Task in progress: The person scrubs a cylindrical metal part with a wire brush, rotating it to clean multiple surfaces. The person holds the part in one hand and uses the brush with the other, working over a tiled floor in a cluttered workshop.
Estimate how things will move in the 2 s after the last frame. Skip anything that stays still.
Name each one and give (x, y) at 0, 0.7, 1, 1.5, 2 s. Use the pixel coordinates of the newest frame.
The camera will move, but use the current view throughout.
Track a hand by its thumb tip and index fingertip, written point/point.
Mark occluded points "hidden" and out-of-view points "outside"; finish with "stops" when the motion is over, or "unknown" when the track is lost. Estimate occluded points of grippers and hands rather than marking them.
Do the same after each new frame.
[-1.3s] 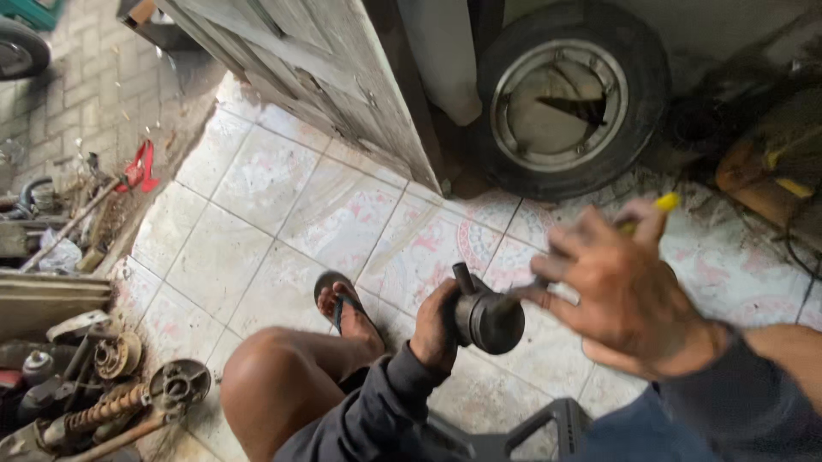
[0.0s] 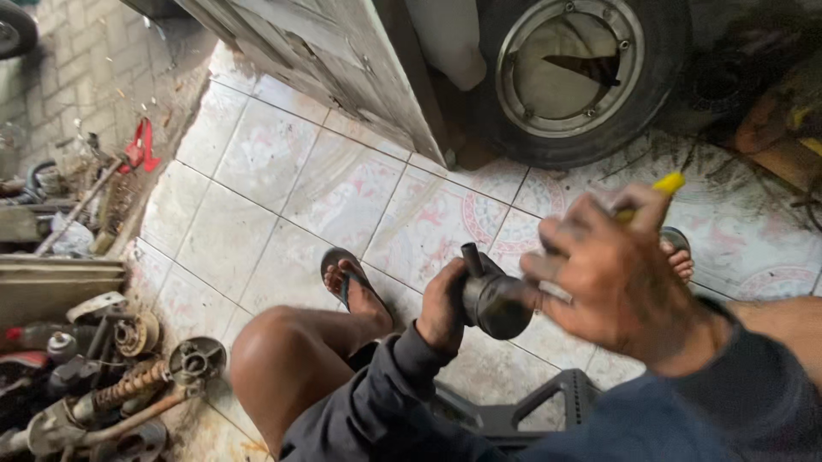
dark cylindrical metal part with spout: (493, 302) (496, 306) (495, 308) (471, 264) (478, 247)
yellow-handled wire brush: (593, 234) (591, 238) (594, 239) (674, 184) (700, 158)
left hand: (465, 265)/(478, 280) (475, 278)/(487, 288) (472, 269)/(487, 275) (433, 237)/(463, 226) (427, 275)/(466, 215)
right hand: (503, 301)/(542, 277) (508, 293)/(536, 269) (505, 302)/(540, 280) (603, 194)/(634, 184) (608, 148)/(659, 165)

